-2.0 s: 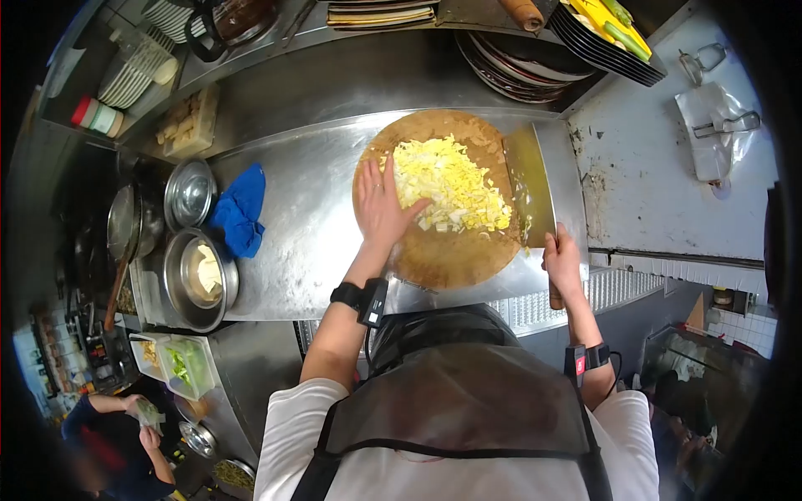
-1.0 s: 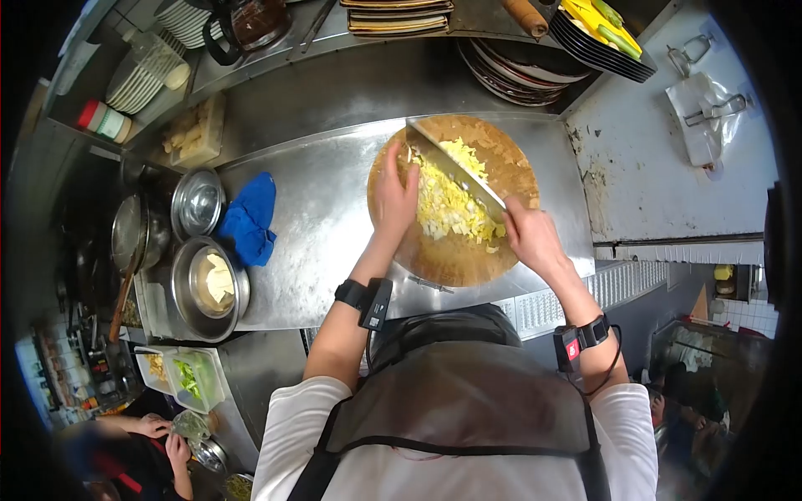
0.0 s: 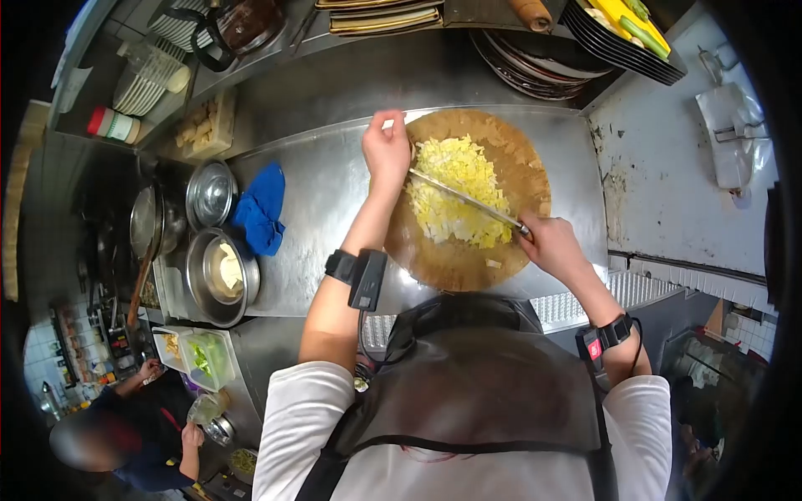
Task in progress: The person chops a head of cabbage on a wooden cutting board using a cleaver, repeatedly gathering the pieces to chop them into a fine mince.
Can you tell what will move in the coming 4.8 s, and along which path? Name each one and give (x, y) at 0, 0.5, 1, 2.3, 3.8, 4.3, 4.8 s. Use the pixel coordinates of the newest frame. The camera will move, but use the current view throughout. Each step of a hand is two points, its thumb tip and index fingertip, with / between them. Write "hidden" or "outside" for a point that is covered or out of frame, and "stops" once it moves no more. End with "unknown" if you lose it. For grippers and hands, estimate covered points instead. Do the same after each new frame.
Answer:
steel cleaver with wooden handle: (465, 199) (474, 206) (469, 212) (463, 196) (473, 161) (475, 159) (471, 150)
left hand: (401, 115)/(401, 117) (415, 129)/(415, 129) (407, 149)/(409, 146) (394, 143)/(396, 140) (398, 100)/(399, 95) stops
right hand: (523, 237)/(526, 223) (528, 238)/(530, 222) (527, 240)/(528, 224) (529, 218)/(527, 202) (538, 182)/(534, 166) (535, 178)/(530, 162) (533, 165)/(529, 151)

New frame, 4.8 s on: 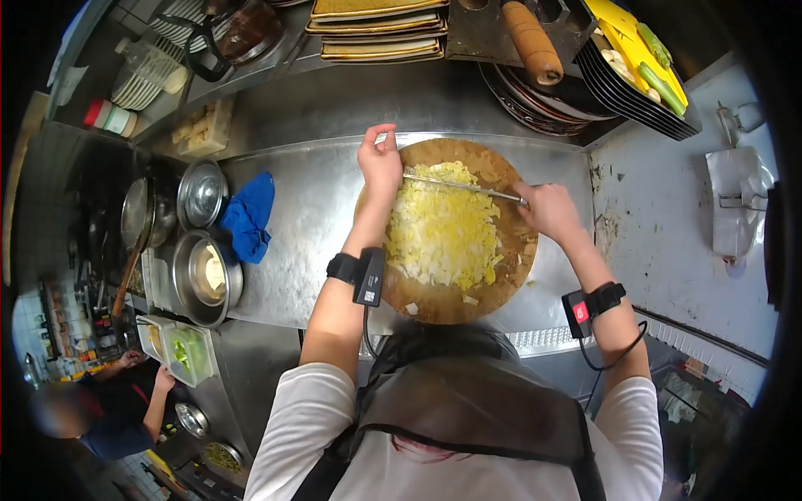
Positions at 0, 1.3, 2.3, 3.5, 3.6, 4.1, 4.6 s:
steel cleaver with wooden handle: (461, 187) (472, 168) (452, 224) (448, 194) (456, 197) (474, 199) (451, 225)
left hand: (391, 133)/(395, 129) (402, 107)/(407, 103) (382, 162)/(387, 160) (381, 145)/(384, 140) (388, 141)/(392, 137) (409, 132)/(415, 128) (391, 169)/(395, 163)
right hand: (523, 208)/(521, 192) (532, 197)/(532, 182) (515, 250)/(514, 233) (516, 213)/(512, 198) (517, 216)/(516, 201) (524, 224)/(528, 216) (509, 244)/(518, 236)

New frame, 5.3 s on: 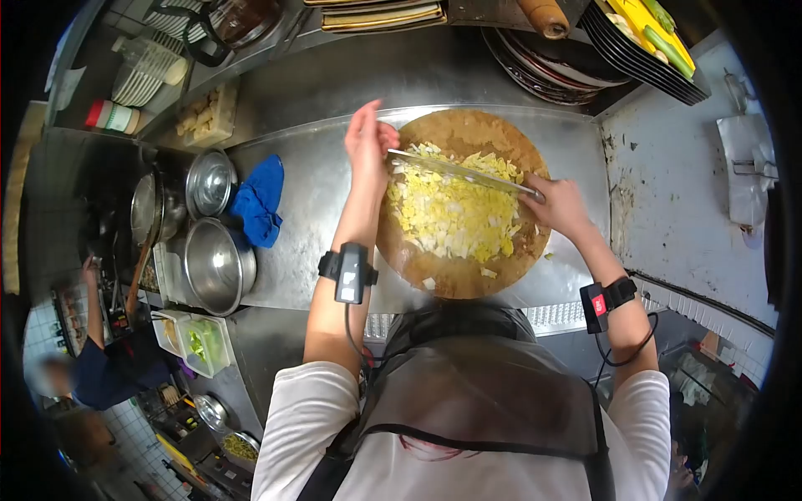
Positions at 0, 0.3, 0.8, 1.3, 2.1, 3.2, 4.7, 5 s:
steel cleaver with wooden handle: (467, 173) (505, 172) (503, 176) (474, 204) (477, 183) (488, 147) (483, 174) (485, 169)
left hand: (379, 116)/(385, 112) (416, 159)/(409, 142) (469, 200)/(475, 190) (417, 123)/(421, 126) (419, 114)/(419, 111) (424, 94)/(427, 91) (416, 95)/(420, 90) (421, 89)/(423, 85)
right hand: (524, 197)/(532, 191) (555, 215)/(569, 213) (542, 232)/(556, 225) (526, 241)/(540, 230) (527, 216)/(538, 210) (547, 177)/(553, 165) (550, 224)/(557, 207) (549, 226)/(561, 214)

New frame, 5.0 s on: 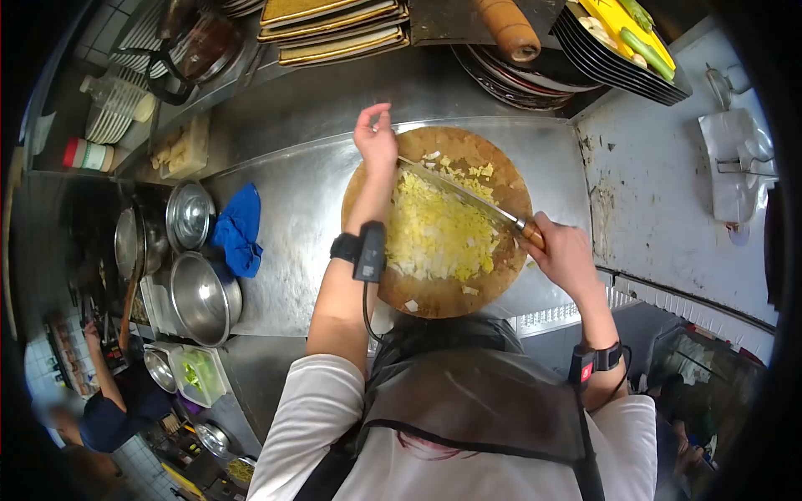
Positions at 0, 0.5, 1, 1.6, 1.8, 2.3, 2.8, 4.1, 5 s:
steel cleaver with wooden handle: (459, 190) (462, 186) (446, 241) (454, 235) (442, 220) (463, 219) (448, 187) (460, 213) (434, 208)
left hand: (390, 111)/(391, 107) (399, 96)/(403, 92) (376, 155)/(381, 149) (388, 160)/(391, 152) (368, 148)/(370, 141) (395, 147)/(401, 141) (369, 129)/(372, 121) (388, 136)/(395, 131) (357, 153)/(360, 145)
right hand: (527, 242)/(539, 230) (522, 248)/(532, 229) (527, 281)/(531, 264) (518, 269)/(523, 255) (518, 258)/(525, 242) (527, 250)/(533, 236) (529, 221)/(530, 202) (517, 252)/(522, 236) (515, 239)/(516, 223)

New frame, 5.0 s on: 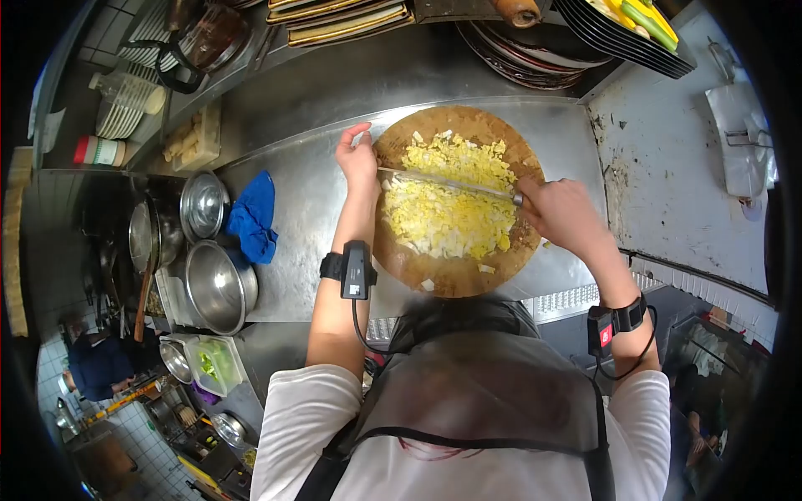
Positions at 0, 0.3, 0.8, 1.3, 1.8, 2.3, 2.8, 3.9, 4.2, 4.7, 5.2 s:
steel cleaver with wooden handle: (447, 184) (461, 196) (456, 194) (456, 184) (474, 178) (478, 172) (476, 166) (493, 161) (464, 187) (465, 200) (462, 194)
pile of chopped yellow cabbage: (449, 198) (449, 198) (449, 198) (449, 198) (449, 198) (449, 198) (449, 198) (464, 204) (456, 207) stops
left hand: (369, 133)/(371, 125) (390, 148)/(395, 142) (377, 148)/(379, 143) (379, 132)/(381, 128) (400, 120)/(403, 113) (400, 105)/(403, 99) (400, 97)/(404, 93) (453, 175)/(454, 155) (417, 188)/(421, 179) (409, 131)/(414, 129) (408, 110)/(408, 114)
right hand: (529, 213)/(531, 197) (536, 206)/(538, 194) (532, 208)/(536, 198) (533, 211)/(537, 198) (544, 209)/(550, 197) (542, 211)/(548, 197) (538, 210)/(546, 196) (539, 217)/(543, 204) (520, 239)/(525, 228) stops

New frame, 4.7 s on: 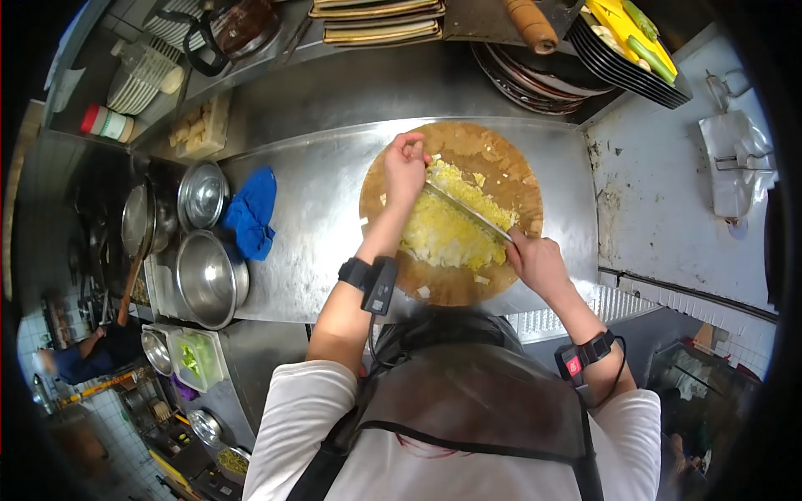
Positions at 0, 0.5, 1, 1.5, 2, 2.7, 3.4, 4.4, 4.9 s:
steel cleaver with wooden handle: (467, 210) (466, 205) (475, 204) (479, 194) (488, 187) (492, 183) (443, 283) (424, 252) (417, 246)
left hand: (420, 141)/(425, 140) (421, 121)/(419, 125) (428, 114)/(428, 112) (429, 109)/(431, 109) (435, 99)/(437, 99) (443, 100)/(452, 103) (350, 224)/(350, 211) (365, 171)/(371, 171) (351, 154)/(353, 155)
right hand: (510, 247)/(513, 240) (514, 247)/(520, 237) (523, 252)/(526, 233) (528, 247)/(533, 231) (535, 236)/(539, 220) (535, 227)/(538, 221) (499, 297)/(505, 292) (477, 285)/(475, 268) (480, 299)/(472, 274)

